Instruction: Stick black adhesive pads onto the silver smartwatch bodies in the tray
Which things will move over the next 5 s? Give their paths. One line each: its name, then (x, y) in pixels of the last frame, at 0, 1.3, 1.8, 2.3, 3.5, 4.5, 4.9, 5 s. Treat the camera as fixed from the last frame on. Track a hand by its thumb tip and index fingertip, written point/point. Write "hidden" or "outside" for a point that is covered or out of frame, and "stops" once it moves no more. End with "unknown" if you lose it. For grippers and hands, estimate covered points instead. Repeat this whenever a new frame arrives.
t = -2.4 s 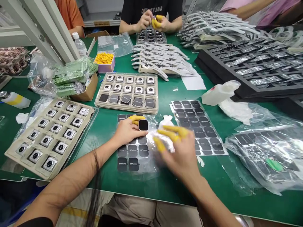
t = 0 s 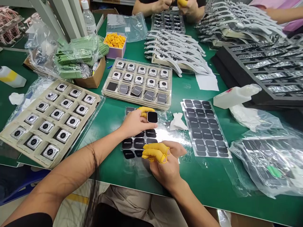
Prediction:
silver smartwatch body: (152, 117) (153, 117) (152, 117) (154, 122) (155, 123) (152, 119) (145, 107) (135, 98)
black adhesive pad: (139, 153) (139, 153) (142, 180) (161, 121) (158, 122) (152, 119) (145, 106) (135, 97)
left hand: (158, 127)/(154, 114) (158, 127)/(154, 114) (157, 127)/(154, 113) (156, 131)/(157, 118) (156, 131)/(157, 118) (158, 129)/(151, 114) (154, 116)/(146, 105) (144, 104)/(137, 91)
right hand: (153, 153)/(143, 153) (145, 150)/(146, 143) (161, 174)/(153, 178) (164, 119)/(163, 118) (160, 119)/(160, 118) (159, 124)/(152, 114) (153, 128)/(149, 114) (145, 133)/(142, 121)

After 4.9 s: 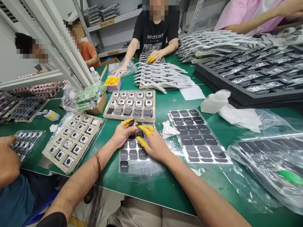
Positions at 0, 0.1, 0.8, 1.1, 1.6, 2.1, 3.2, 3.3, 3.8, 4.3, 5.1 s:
silver smartwatch body: (131, 124) (123, 118) (111, 112) stops
silver smartwatch body: (114, 103) (114, 103) (125, 115) (130, 120) (141, 132) (141, 135) (141, 134) (140, 135) (142, 134) (137, 133) (138, 134)
black adhesive pad: (131, 123) (123, 117) (111, 111) stops
black adhesive pad: (124, 166) (124, 166) (124, 166) (124, 166) (124, 166) (124, 166) (124, 166) (124, 166) (124, 166) (124, 166) (136, 149)
crumpled white wipe: (169, 130) (169, 130) (169, 130) (169, 130) (169, 130) (169, 130) (147, 135) (141, 138) (145, 139) (158, 128) (158, 128)
left hand: (137, 129)/(135, 122) (129, 122)/(125, 113) (111, 106)/(112, 104) (117, 101)/(117, 101) (146, 144)/(142, 126) (146, 143)/(142, 130) (144, 144)/(143, 132) (143, 144)/(143, 133) (143, 144)/(143, 132) stops
right hand: (140, 139)/(137, 129) (135, 144)/(134, 135) (136, 142)/(135, 136) (140, 136)/(138, 131) (144, 132)/(141, 128) (144, 132)/(142, 131) (144, 136)/(140, 136) (143, 136)/(140, 134) (142, 133)/(141, 133) (125, 167)/(122, 153) (138, 146)/(135, 144)

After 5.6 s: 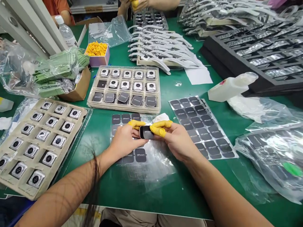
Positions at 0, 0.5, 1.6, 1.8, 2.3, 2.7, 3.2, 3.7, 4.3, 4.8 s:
silver smartwatch body: (144, 132) (144, 133) (143, 129) (137, 122) (97, 82) (99, 83) stops
silver smartwatch body: (113, 84) (113, 84) (113, 84) (113, 84) (113, 84) (112, 82) (140, 139) (139, 129) (142, 128) (139, 126)
black adhesive pad: (148, 132) (147, 133) (143, 129) (137, 121) (97, 81) (99, 82) stops
crumpled white wipe: (161, 118) (161, 118) (161, 118) (161, 118) (161, 118) (161, 118) (161, 118) (160, 120) (147, 129) (165, 117)
left hand: (148, 141)/(146, 126) (148, 141)/(147, 127) (148, 140)/(142, 124) (144, 131)/(135, 115) (104, 85)/(103, 75) (113, 82)/(112, 82) (146, 141)/(143, 132) (148, 141)/(140, 120) (147, 141)/(144, 124) (148, 136)/(140, 120)
right hand: (152, 129)/(154, 127) (149, 132)/(151, 128) (148, 137)/(144, 121) (146, 137)/(143, 119) (136, 146)/(131, 135) (135, 145)/(131, 135) (149, 138)/(142, 133) (160, 126)/(163, 126) (146, 131)/(143, 129) (152, 143)/(152, 132)

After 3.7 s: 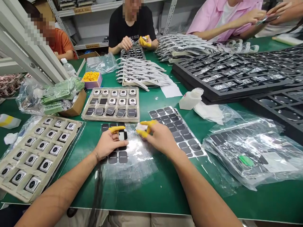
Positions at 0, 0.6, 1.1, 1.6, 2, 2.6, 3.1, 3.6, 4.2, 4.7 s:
silver smartwatch body: (123, 136) (125, 135) (122, 134) (115, 131) (114, 131) (129, 142) stops
black adhesive pad: (123, 157) (123, 157) (123, 157) (118, 154) (113, 157) (129, 141) (128, 140) stops
crumpled white wipe: (141, 128) (129, 136) (144, 125) stops
left hand: (128, 144)/(124, 129) (129, 146)/(128, 132) (129, 141)/(125, 129) (123, 137)/(122, 130) (123, 137)/(122, 131) (132, 148)/(131, 147) (133, 148)/(132, 147) (132, 148)/(132, 147) (132, 148)/(132, 147) (131, 150)/(129, 135)
right hand: (140, 132)/(143, 133) (127, 137)/(125, 135) (132, 146)/(132, 137) (128, 150)/(122, 146) (127, 154)/(120, 161) (131, 139)/(133, 137) (130, 139)/(133, 137) (130, 139)/(133, 136) (131, 138)/(134, 136) (135, 143)/(132, 131)

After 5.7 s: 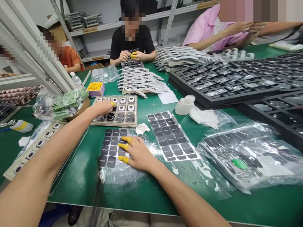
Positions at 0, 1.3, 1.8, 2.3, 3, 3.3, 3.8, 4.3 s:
silver smartwatch body: (113, 108) (105, 109) stops
silver smartwatch body: (122, 108) (126, 137) (125, 141) (122, 136) (124, 134) (126, 136) (128, 142) (128, 142)
black adhesive pad: (113, 107) (105, 108) stops
black adhesive pad: (111, 162) (111, 162) (111, 162) (111, 162) (109, 160) (119, 170) (125, 140) (126, 140)
crumpled white wipe: (142, 129) (142, 128) (123, 141) (145, 127) stops
left hand: (113, 109)/(112, 109) (127, 145)/(125, 133) (128, 147)/(128, 135) (125, 140)/(121, 132) (123, 141)/(124, 132) (126, 144)/(126, 132) (129, 148)/(127, 148) (129, 147)/(128, 147)
right hand: (119, 158)/(119, 146) (139, 128)/(139, 127) (125, 138)/(125, 136) (127, 145)/(127, 140) (118, 153)/(110, 155) (120, 160)/(118, 165) (125, 139)/(129, 137) (127, 138)/(130, 137)

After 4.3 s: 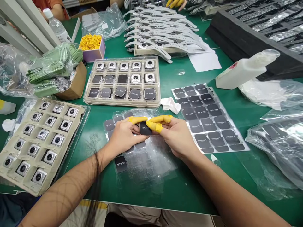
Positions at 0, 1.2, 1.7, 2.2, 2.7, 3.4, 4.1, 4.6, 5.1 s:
silver smartwatch body: (144, 128) (122, 80) stops
silver smartwatch body: (135, 78) (135, 78) (133, 76) (146, 135) (138, 121) (136, 126) (136, 114) (137, 118) (147, 127)
black adhesive pad: (145, 128) (122, 78) stops
black adhesive pad: (121, 164) (121, 164) (121, 164) (121, 164) (121, 164) (121, 164) (120, 164) (121, 173) (149, 127)
crumpled white wipe: (170, 105) (170, 105) (170, 105) (170, 105) (163, 110) (138, 128) (161, 114) stops
left hand: (148, 136)/(146, 136) (128, 92)/(123, 76) (133, 82)/(133, 81) (150, 130)/(147, 123) (149, 133)/(141, 113) (147, 135)/(146, 119) (145, 124)/(137, 110) (147, 128)/(139, 112) (153, 137)/(147, 134)
right hand: (147, 125)/(149, 122) (133, 142)/(130, 128) (133, 140)/(131, 128) (154, 130)/(150, 125) (159, 115)/(161, 106) (144, 125)/(141, 123) (125, 165)/(119, 155) (136, 168)/(129, 179) (150, 125)/(152, 121)

